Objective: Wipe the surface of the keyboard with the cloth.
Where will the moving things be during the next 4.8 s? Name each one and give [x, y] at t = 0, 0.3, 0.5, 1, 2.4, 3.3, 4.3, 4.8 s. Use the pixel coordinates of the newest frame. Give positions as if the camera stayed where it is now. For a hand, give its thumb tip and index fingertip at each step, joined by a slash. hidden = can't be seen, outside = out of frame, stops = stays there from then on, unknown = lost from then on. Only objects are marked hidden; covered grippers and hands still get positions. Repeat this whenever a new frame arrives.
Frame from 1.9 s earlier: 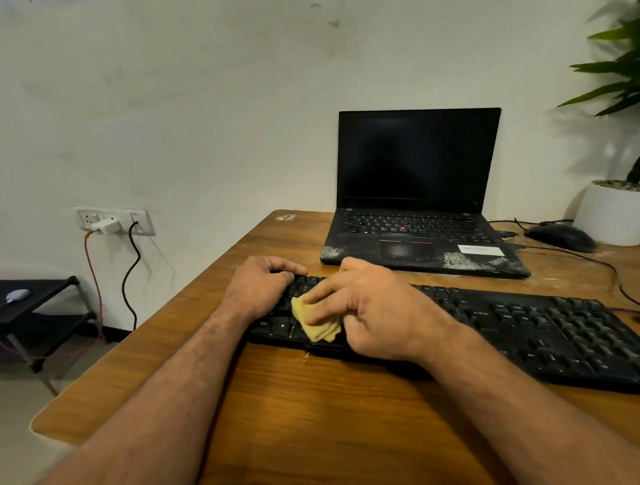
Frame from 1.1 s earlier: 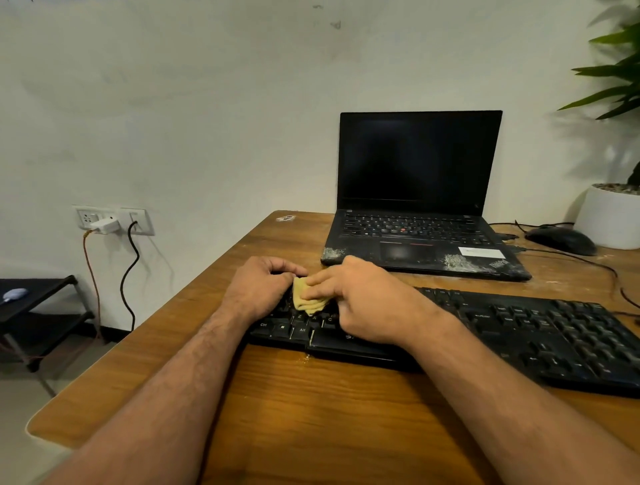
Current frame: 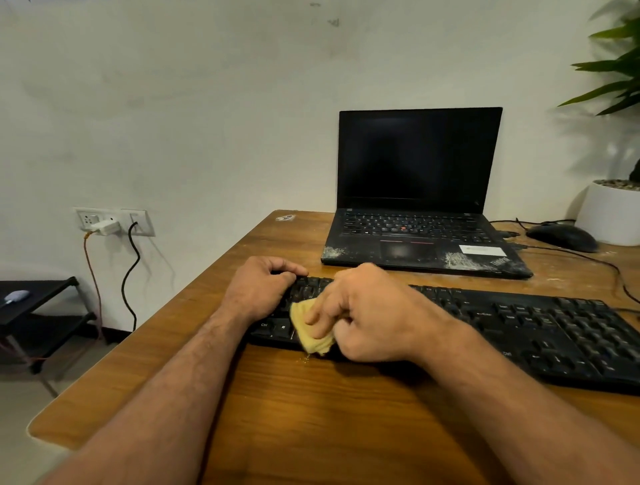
yellow cleaning cloth: [311, 328] [311, 299] [315, 281] [334, 296] [343, 277] [321, 283] [322, 286] [338, 285]
right hand: [342, 324]/[308, 335] [347, 303]/[295, 297] [344, 288]/[303, 278] [361, 289]/[323, 294] [365, 280]/[329, 269] [351, 288]/[312, 276] [350, 286]/[305, 272] [368, 282]/[326, 275]

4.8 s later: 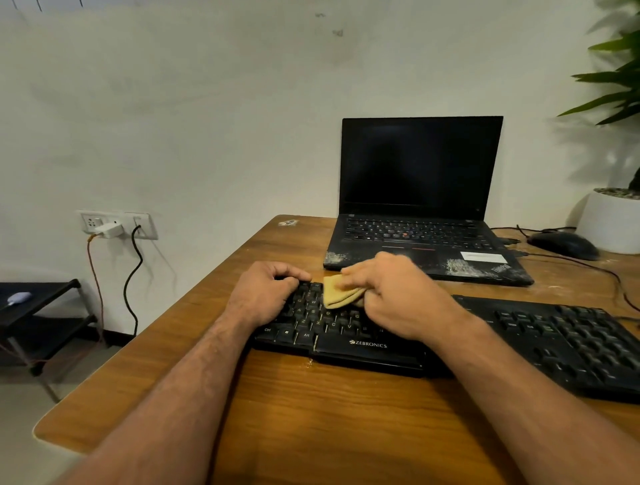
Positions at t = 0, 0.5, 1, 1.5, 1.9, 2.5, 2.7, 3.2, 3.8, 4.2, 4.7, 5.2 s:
yellow cleaning cloth: [341, 291] [308, 343] [343, 288] [345, 297] [318, 336] [334, 295] [328, 296] [377, 298] [379, 292] [366, 321] [357, 297] [358, 287]
left hand: [297, 277]/[309, 280] [297, 277]/[312, 280] [299, 276]/[311, 278] [298, 277]/[311, 279] [297, 279]/[311, 280] [298, 277]/[310, 279] [297, 277]/[311, 279] [298, 277]/[309, 278] [301, 274]/[313, 274] [343, 372]/[334, 271] [346, 355]/[333, 263] [339, 372]/[333, 263]
right hand: [371, 288]/[329, 281] [348, 337]/[301, 342] [364, 288]/[325, 284] [373, 293]/[334, 283] [356, 327]/[307, 327] [359, 294]/[315, 286] [361, 304]/[308, 291] [394, 295]/[361, 292] [406, 293]/[361, 280] [397, 314]/[354, 311] [386, 301]/[340, 289] [388, 298]/[347, 281]

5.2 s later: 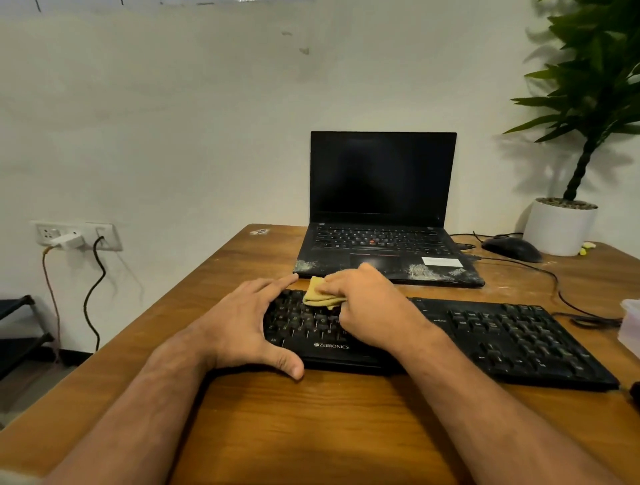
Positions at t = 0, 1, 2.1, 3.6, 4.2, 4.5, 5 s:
yellow cleaning cloth: [323, 293] [344, 328] [330, 313] [352, 310] [362, 309] [360, 313] [359, 349]
left hand: [303, 375]/[299, 270] [301, 371]/[295, 272] [331, 364]/[314, 267] [334, 372]/[319, 269] stops
right hand: [351, 302]/[312, 288] [372, 319]/[341, 333] [364, 318]/[313, 313] [375, 317]/[330, 302] [389, 321]/[343, 314] [391, 320]/[343, 314] [392, 347]/[341, 351]

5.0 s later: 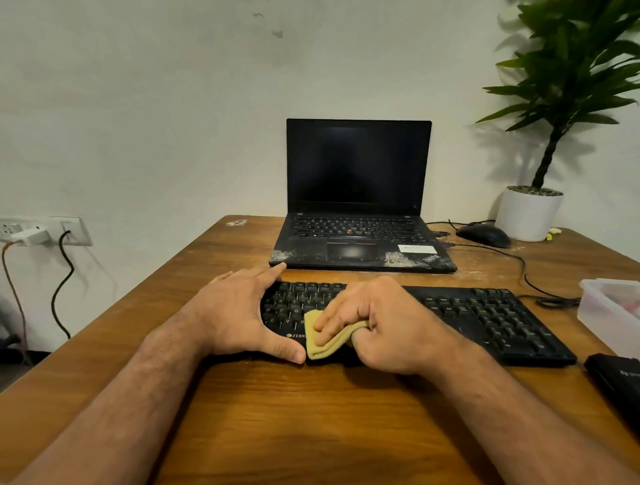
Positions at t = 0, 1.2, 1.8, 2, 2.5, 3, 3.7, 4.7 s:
yellow cleaning cloth: [329, 335] [337, 293] [388, 279] [371, 294] [364, 285] [377, 296] [390, 324] [394, 322]
left hand: [306, 358]/[289, 259] [314, 357]/[303, 256] [329, 364]/[312, 256] [333, 363]/[313, 256] [332, 361]/[313, 256] [336, 360]/[320, 257] [341, 363]/[325, 261] [389, 363]/[374, 251]
right hand: [363, 332]/[311, 337] [366, 296]/[319, 285] [403, 281]/[375, 271] [398, 306]/[353, 295] [385, 293]/[346, 271] [400, 299]/[358, 286] [419, 324]/[380, 331] [422, 327]/[375, 320]

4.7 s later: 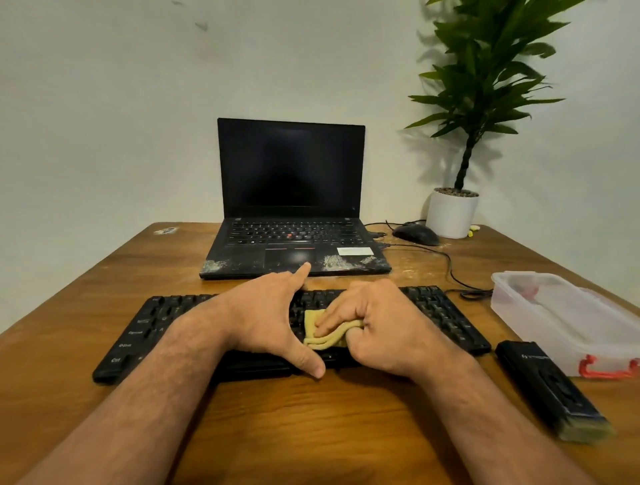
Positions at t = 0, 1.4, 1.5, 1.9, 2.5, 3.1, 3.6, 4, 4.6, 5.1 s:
yellow cleaning cloth: [328, 330] [346, 289] [352, 294] [371, 274] [378, 300] [382, 312] [381, 314] [377, 307] [397, 307] [381, 297]
left hand: [323, 373]/[310, 257] [330, 375]/[316, 262] [328, 377]/[316, 263] [333, 377]/[319, 265] [340, 375]/[325, 264] [341, 374]/[322, 266] [342, 373]/[320, 267] [339, 375]/[322, 268] [335, 370]/[316, 267] [335, 370]/[318, 267]
right hand: [354, 333]/[309, 330] [361, 291]/[327, 285] [371, 298]/[337, 292] [375, 277]/[353, 264] [394, 305]/[364, 290] [407, 316]/[372, 323] [406, 317]/[374, 327] [402, 310]/[365, 313] [416, 311]/[397, 323] [395, 298]/[366, 288]

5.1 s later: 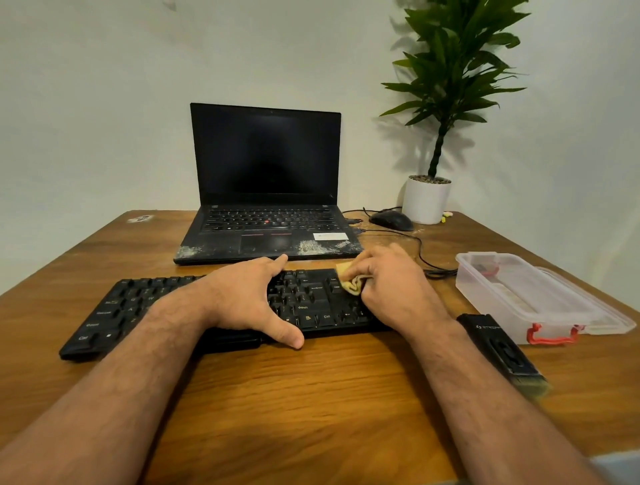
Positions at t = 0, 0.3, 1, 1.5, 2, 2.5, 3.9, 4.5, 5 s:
yellow cleaning cloth: [350, 277] [330, 283] [341, 291] [348, 282] [351, 306] [365, 281] [372, 265] [397, 277] [375, 294]
left hand: [302, 344]/[290, 250] [302, 344]/[290, 250] [301, 345]/[291, 251] [300, 346]/[293, 251] [301, 348]/[293, 252] [309, 344]/[296, 250] [347, 337]/[330, 248] stops
right hand: [363, 277]/[336, 269] [349, 278]/[316, 270] [368, 292]/[331, 286] [368, 274]/[336, 271] [374, 300]/[346, 311] [383, 277]/[355, 270] [386, 270]/[367, 253] [407, 284]/[394, 265] [397, 296]/[370, 286]

